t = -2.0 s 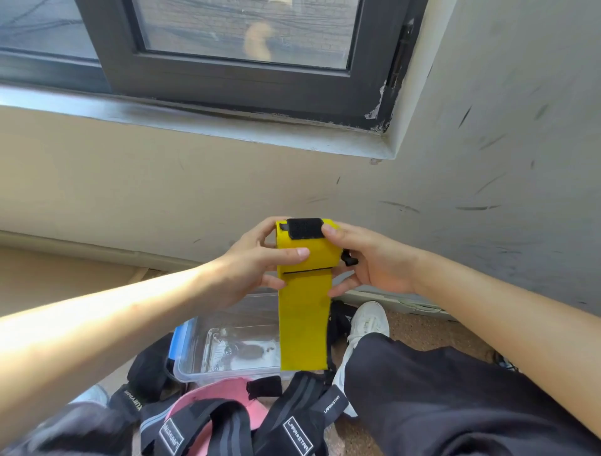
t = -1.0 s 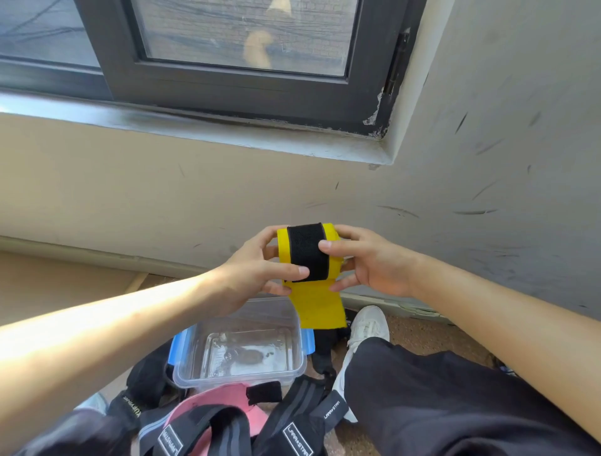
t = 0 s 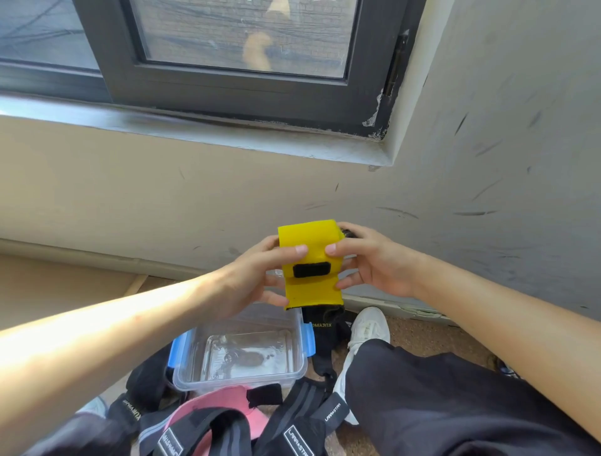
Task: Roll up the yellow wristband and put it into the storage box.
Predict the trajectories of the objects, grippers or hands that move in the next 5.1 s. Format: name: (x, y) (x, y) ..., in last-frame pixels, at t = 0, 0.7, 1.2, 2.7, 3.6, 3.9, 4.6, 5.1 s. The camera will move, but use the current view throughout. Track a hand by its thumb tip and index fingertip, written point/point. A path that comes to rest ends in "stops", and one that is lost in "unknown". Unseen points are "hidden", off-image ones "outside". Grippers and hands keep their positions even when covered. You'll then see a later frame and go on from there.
yellow wristband: (311, 259) (265, 275) (223, 314) (204, 336) (215, 361) (215, 361) (231, 346) (204, 349)
left hand: (308, 252)/(308, 242) (270, 261)/(257, 259) (236, 314)/(227, 309) (210, 367)/(203, 338) (223, 438)/(232, 404) (221, 432)/(222, 416) (213, 382)/(215, 383) (205, 382)/(198, 384)
right hand: (327, 251)/(313, 236) (288, 276)/(289, 268) (250, 314)/(255, 310) (236, 366)/(228, 335) (285, 432)/(280, 419) (247, 451)/(239, 417) (271, 343)/(266, 321) (228, 348)/(238, 345)

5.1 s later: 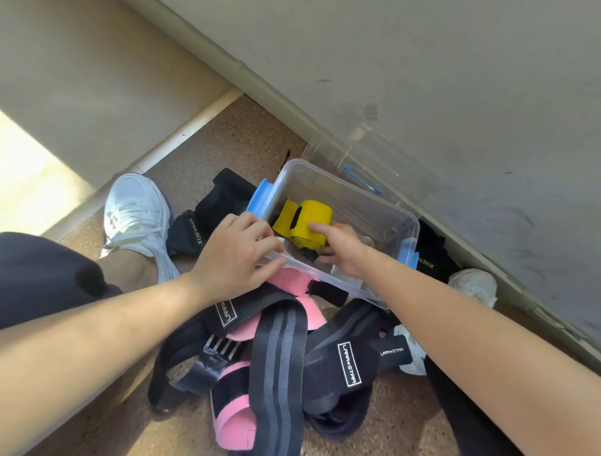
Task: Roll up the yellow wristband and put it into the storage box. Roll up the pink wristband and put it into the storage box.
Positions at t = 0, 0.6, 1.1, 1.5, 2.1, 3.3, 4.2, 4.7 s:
yellow wristband: (309, 225) (297, 217) (302, 220) (297, 215) (291, 214) (295, 219) stops
pink wristband: (293, 287) (293, 287) (293, 287) (293, 287) (293, 287) (293, 287) (280, 277) (275, 289)
black wristband with grey stripes: (278, 357) (278, 357) (278, 357) (278, 357) (278, 357) (278, 357) (285, 380) (323, 387)
left hand: (285, 256)/(275, 251) (285, 258)/(277, 251) (286, 258)/(279, 251) (285, 258)/(278, 250) (285, 257)/(278, 250) (272, 249)/(269, 214) (265, 310)/(251, 288) (277, 299)/(261, 294)
right hand: (310, 226)/(318, 227) (289, 228)/(305, 205) (308, 238)/(319, 202) (308, 231)/(312, 206) (287, 234)/(302, 190) (314, 247)/(311, 219) (283, 325)/(286, 294) (339, 330)/(337, 320)

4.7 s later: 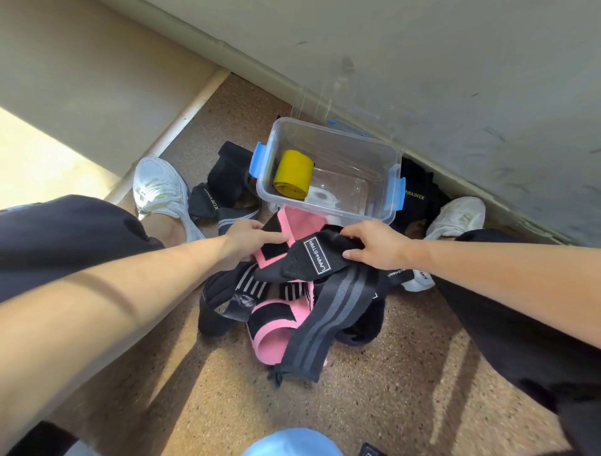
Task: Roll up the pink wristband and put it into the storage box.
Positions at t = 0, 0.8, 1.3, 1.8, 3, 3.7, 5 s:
pink wristband: (286, 233) (288, 232) (270, 249) (275, 268) (350, 275) (415, 225) (426, 196)
pink wristband: (274, 332) (274, 332) (274, 332) (274, 332) (274, 332) (274, 332) (286, 310)
black wristband with grey stripes: (336, 296) (337, 307) (338, 316) stops
left hand: (289, 237)/(275, 239) (278, 236)/(271, 240) (256, 235)/(249, 236) (260, 276)/(266, 244) (291, 235)/(280, 213) (302, 246)/(296, 227) (348, 255)/(344, 238)
right hand: (344, 254)/(341, 248) (311, 264)/(307, 259) (334, 253)/(326, 235) (292, 233)/(294, 221) (318, 238)/(307, 225) (393, 177)/(380, 169) (481, 113)/(492, 109)

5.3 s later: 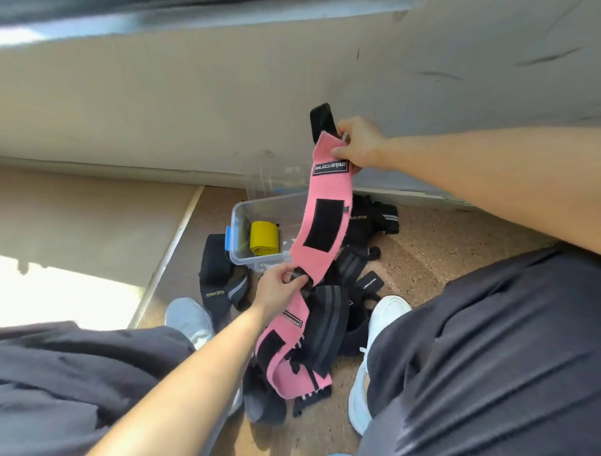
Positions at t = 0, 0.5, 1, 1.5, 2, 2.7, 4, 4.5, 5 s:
pink wristband: (325, 218) (318, 203) (330, 205) (334, 253) (318, 234) (346, 213) hidden hidden hidden
pink wristband: (277, 350) (279, 346) (270, 319) (268, 268) (277, 230) (287, 224) outside hidden outside
black wristband with white stripes: (246, 346) (246, 346) (246, 346) (246, 346) (268, 301) (268, 299) hidden (307, 77) hidden
left hand: (305, 278)/(303, 272) (286, 267)/(279, 270) (271, 229)/(263, 236) (249, 167)/(244, 175) (249, 157)/(272, 187) (278, 209)/(286, 207) outside unknown
right hand: (335, 152)/(337, 147) (350, 141)/(348, 133) (326, 129)/(321, 138) (300, 191)/(298, 195) (297, 175)/(293, 178) (337, 165)/(334, 166) unknown

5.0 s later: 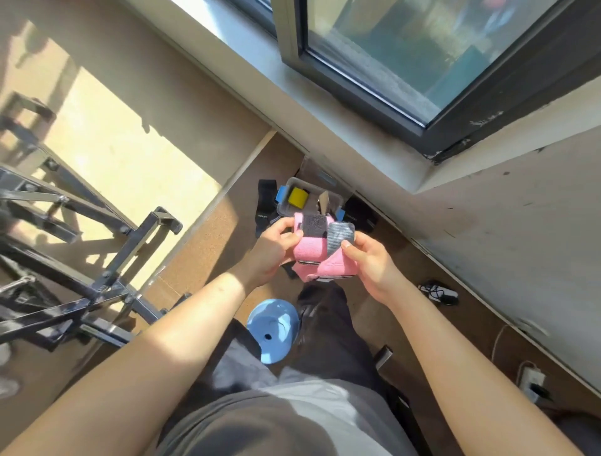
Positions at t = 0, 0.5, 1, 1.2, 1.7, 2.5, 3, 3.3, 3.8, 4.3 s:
pink wristband: (338, 260) (317, 245) (300, 263) (266, 264) (285, 237) (251, 169) (253, 181) (272, 173) (280, 160) (235, 189)
pink wristband: (311, 237) (292, 231) (272, 229) (239, 248) (274, 193) (260, 140) (273, 146) (270, 142) (256, 124) (274, 159)
left hand: (301, 233)/(306, 225) (295, 235)/(292, 233) (266, 214)/(276, 208) (264, 215)/(273, 207) (280, 204)/(286, 202) (266, 155)/(274, 151) (284, 162)/(277, 166) (305, 144)/(302, 149) (289, 147)/(301, 152) (247, 179)/(265, 181)
right hand: (339, 243)/(333, 236) (322, 228)/(315, 223) (310, 243)/(303, 248) (281, 241)/(276, 251) (302, 221)/(298, 223) (262, 171)/(262, 175) (275, 174)/(276, 178) (269, 175)/(279, 175) (245, 161)/(263, 169) (236, 196)/(251, 199)

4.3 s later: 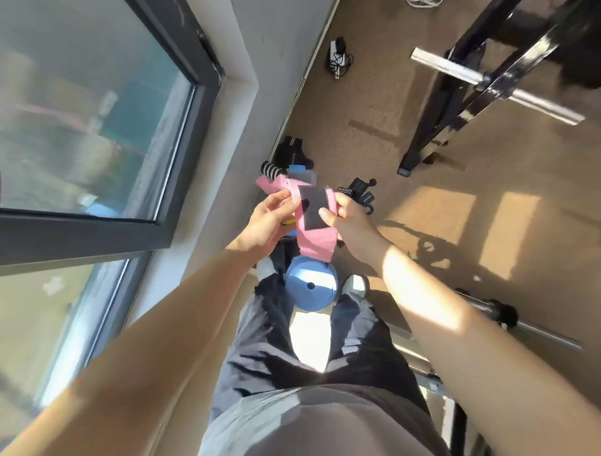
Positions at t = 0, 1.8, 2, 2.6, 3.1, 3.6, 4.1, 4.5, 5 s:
pink wristband: (315, 218) (309, 251) (292, 263) (270, 295) (279, 280) (295, 260) (296, 252) (292, 245) (293, 250)
pink wristband: (273, 186) hidden hidden hidden hidden hidden (300, 261) stops
black wristband with white stripes: (271, 170) hidden hidden (314, 268) stops
left hand: (302, 201)/(295, 197) (283, 274)/(286, 276) (267, 277)/(269, 279) (260, 296)/(265, 292) (274, 285)/(279, 275) (295, 251)/(296, 249) (300, 236)/(300, 233) (296, 230)/(298, 223) (299, 231)/(302, 230)
right hand: (321, 214)/(319, 200) (327, 250)/(329, 254) (305, 268)/(306, 260) unknown

